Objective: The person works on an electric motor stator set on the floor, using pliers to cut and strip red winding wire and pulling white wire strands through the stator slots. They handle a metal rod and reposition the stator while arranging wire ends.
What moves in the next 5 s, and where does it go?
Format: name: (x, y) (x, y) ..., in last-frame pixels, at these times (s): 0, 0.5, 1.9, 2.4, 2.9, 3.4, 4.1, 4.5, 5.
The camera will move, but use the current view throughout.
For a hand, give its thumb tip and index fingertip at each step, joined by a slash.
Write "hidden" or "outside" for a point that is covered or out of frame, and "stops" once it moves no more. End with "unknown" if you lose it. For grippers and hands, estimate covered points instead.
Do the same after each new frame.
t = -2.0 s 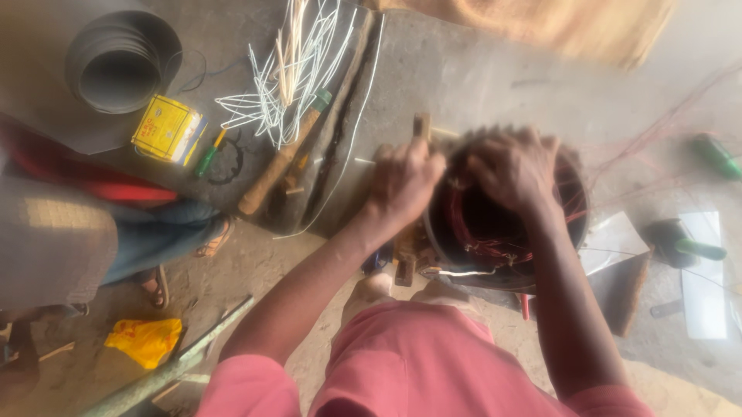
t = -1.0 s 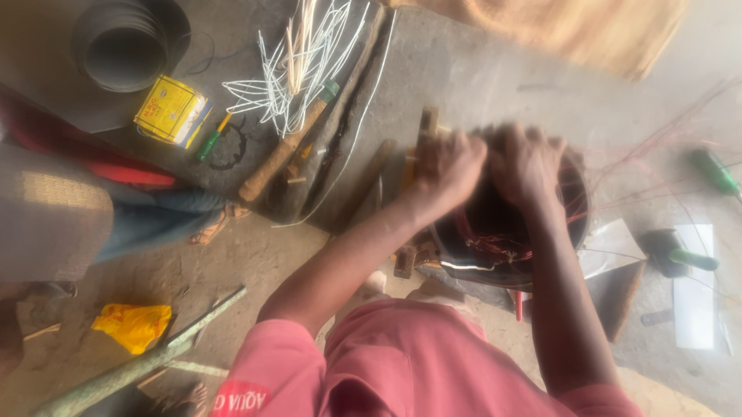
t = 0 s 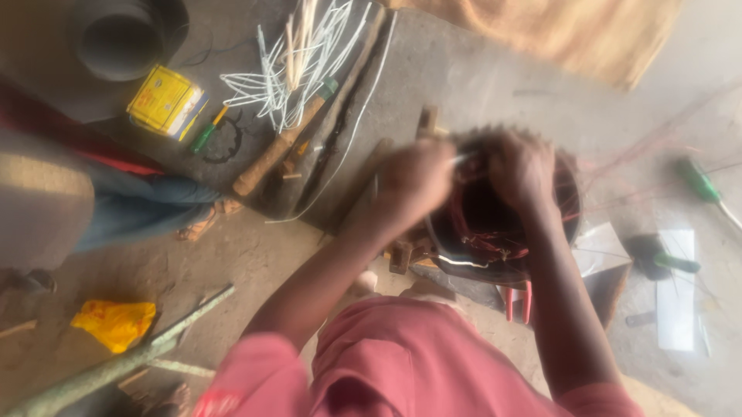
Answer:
blue-handled scissors: hidden hidden (387, 243) (400, 245) (416, 290) (389, 234) (390, 237) (384, 241) (351, 237)
long cream insulation sleeving: (297, 46) (297, 46) (297, 46) (297, 46) (306, 38) (288, 77) (313, 127) (317, 136) (318, 130)
red wire lead with thin white sleeve: (461, 159) (452, 157) (495, 154) (495, 154) hidden hidden hidden hidden hidden
left hand: (439, 160)/(432, 173) (435, 154)/(429, 162) (295, 237)/(289, 242) (323, 146)/(323, 146) (309, 74)/(301, 67) (306, 132)/(308, 133) (333, 185)/(339, 183) (363, 200)/(365, 201) (342, 200)/(341, 198)
right hand: (492, 149)/(486, 143) (451, 147)/(448, 151) (375, 240)/(390, 208) (379, 250)/(385, 249) (386, 299)/(399, 289) (348, 252)/(374, 216) (356, 248)/(384, 228) (353, 252)/(378, 234) (333, 237)/(352, 222)

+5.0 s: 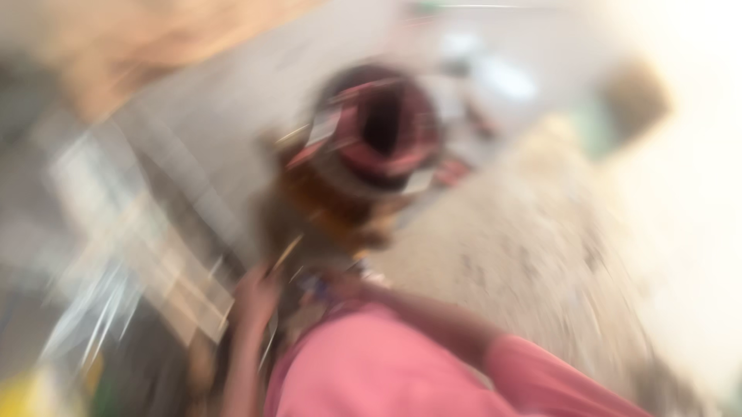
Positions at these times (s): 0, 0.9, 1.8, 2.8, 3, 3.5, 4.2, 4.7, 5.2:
blue-handled scissors: (313, 284) (324, 280) (327, 270) (320, 277) (321, 268) (288, 296) (255, 305) (267, 304) (274, 302)
long cream insulation sleeving: (184, 256) (176, 247) (185, 254) (194, 242) (183, 242) (163, 281) (148, 290) (152, 275) (173, 267)
left hand: (276, 270)/(272, 271) (258, 283)/(258, 280) (264, 273)/(262, 272) (275, 262)/(278, 259) (266, 263)/(265, 259) (200, 324)/(195, 324) (193, 344)/(205, 332) (203, 332)/(202, 326) (220, 325)/(220, 322)
right hand: (308, 297)/(302, 272) (314, 281)/(310, 264) (323, 280)/(325, 267) (314, 288)/(315, 272) (321, 282)/(323, 272) (301, 306)/(288, 297) (272, 318)/(258, 307) (281, 318)/(271, 305) (295, 317)/(276, 301)

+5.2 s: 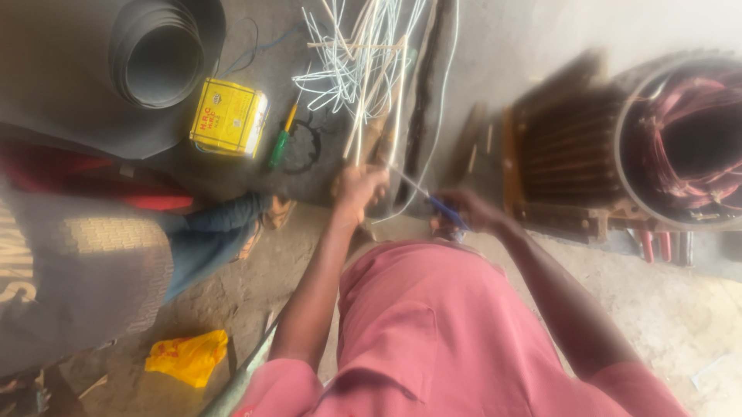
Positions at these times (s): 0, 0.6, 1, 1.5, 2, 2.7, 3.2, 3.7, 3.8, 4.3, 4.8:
blue-handled scissors: (431, 199) (473, 184) (548, 182) stops
short cream sleeve piece: hidden (403, 198) (476, 214) (501, 236) (520, 229) (596, 194) (607, 198) (611, 201) (610, 201) (627, 206) (647, 206)
red wire lead with white sleeve: hidden hidden (694, 221) (694, 221) (694, 221) (648, 198) (625, 200) (603, 201) (602, 202) (628, 207) (644, 205)
left hand: (385, 177)/(384, 175) (419, 198)/(414, 195) (485, 221)/(479, 215) (502, 233)/(491, 230) (523, 228)/(524, 220) (608, 205)/(603, 200) (617, 200)/(608, 197) (620, 200)/(612, 198) (618, 201)/(610, 199) (636, 202)/(608, 203) (640, 202)/(622, 203)
right hand: (433, 224)/(425, 200) (459, 207)/(473, 175) (493, 230)/(492, 214) (509, 240)/(512, 233) (535, 256)/(541, 253) (680, 211)/(659, 206) (656, 204)/(641, 206) (628, 202)/(625, 211) (624, 203)/(623, 211) (642, 205)/(644, 206) (645, 208)/(660, 203)

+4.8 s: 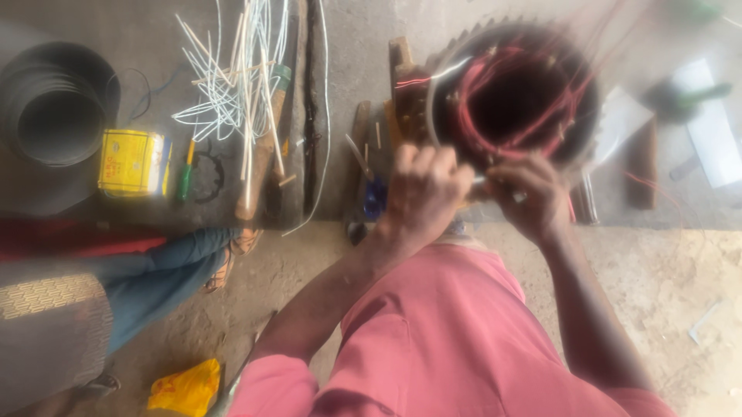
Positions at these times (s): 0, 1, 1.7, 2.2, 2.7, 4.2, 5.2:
blue-handled scissors: (370, 182) (370, 182) (370, 182) (370, 182) (360, 165) (590, 273) hidden
short cream sleeve piece: (477, 180) (482, 175) (469, 188) (502, 175) (506, 178) hidden hidden
red wire lead with white sleeve: (483, 178) (485, 175) (466, 189) (472, 176) (467, 183) (515, 199) (514, 182)
left hand: (470, 177)/(451, 181) (470, 171)/(455, 176) (439, 190)/(433, 195) (437, 167)/(428, 171) (387, 178)/(358, 167) (551, 205)/(558, 199) (511, 212)/(522, 212)
right hand: (483, 181)/(493, 174) (500, 172)/(499, 179) (486, 184)/(496, 176) (497, 171)/(504, 170) (530, 214)/(534, 208) (616, 230)/(603, 217) (580, 245)/(577, 238)

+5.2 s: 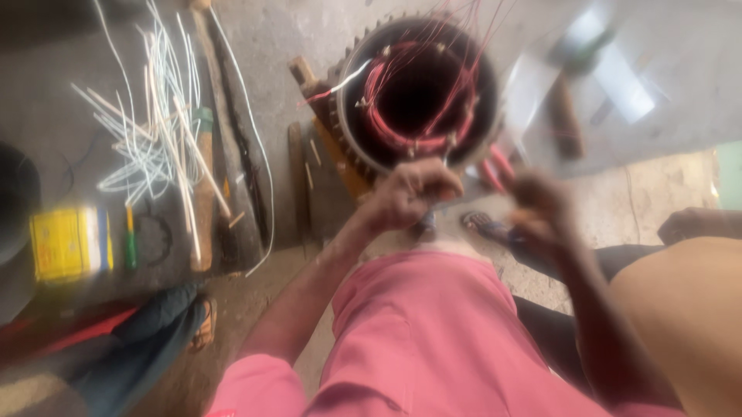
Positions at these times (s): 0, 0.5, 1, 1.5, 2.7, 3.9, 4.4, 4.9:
blue-handled scissors: hidden hidden (524, 182) (526, 182) (554, 93) (478, 236) (549, 178) (579, 98)
red wire lead with white sleeve: (445, 166) (445, 172) (437, 170) (440, 170) (454, 155) (456, 158) (463, 154) (477, 170)
left hand: (447, 195)/(455, 193) (443, 201)/(448, 202) (431, 200)/(437, 200) (436, 203)/(440, 203) (444, 177)/(446, 184) (451, 177)/(447, 185) (453, 180)/(455, 186) (454, 180)/(463, 181)
right hand: (518, 209)/(516, 203) (458, 214)/(485, 215) (459, 225)/(491, 203) (441, 218)/(467, 204) (460, 193)/(471, 163) (490, 186)/(487, 187) (482, 186)/(499, 189) (486, 198)/(485, 169)

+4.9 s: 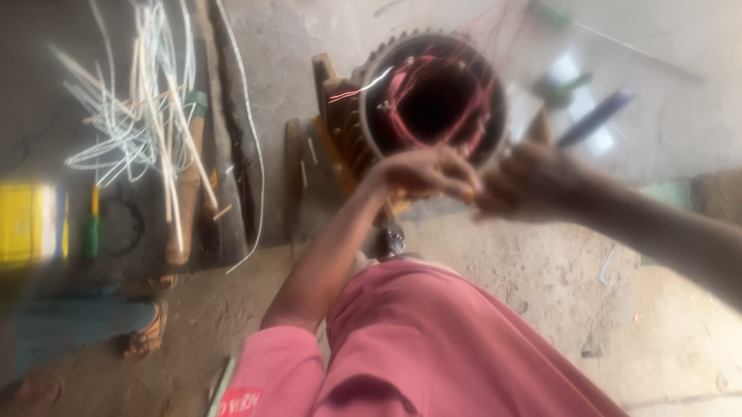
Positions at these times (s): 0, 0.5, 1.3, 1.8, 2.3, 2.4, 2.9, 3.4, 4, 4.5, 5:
blue-handled scissors: (583, 125) (521, 193) (458, 261) (471, 242) (594, 218) (591, 204) (578, 136) (455, 274) (455, 255) (550, 246) (494, 264)
red wire lead with white sleeve: (477, 183) (477, 187) (471, 198) (472, 192) (480, 188) (480, 191) (478, 195) (471, 189) (468, 204) (473, 193) (477, 196)
left hand: (462, 188)/(468, 191) (472, 192)/(477, 196) (467, 202)/(466, 206) (467, 203)/(470, 202) (470, 200)/(476, 198) (471, 198)/(476, 197) (473, 199)/(477, 202) (472, 196)/(465, 200) (465, 207)/(464, 208) (466, 204)/(467, 206) (466, 193)/(467, 196)
right hand: (485, 208)/(487, 181) (525, 205)/(536, 213) (486, 219)/(480, 229) (485, 218)/(485, 217) (505, 214)/(528, 218) (498, 215)/(520, 205) (507, 216)/(522, 194) (482, 202)/(478, 229) (470, 229)/(466, 235) (513, 225)/(521, 234) (505, 221)/(503, 224)

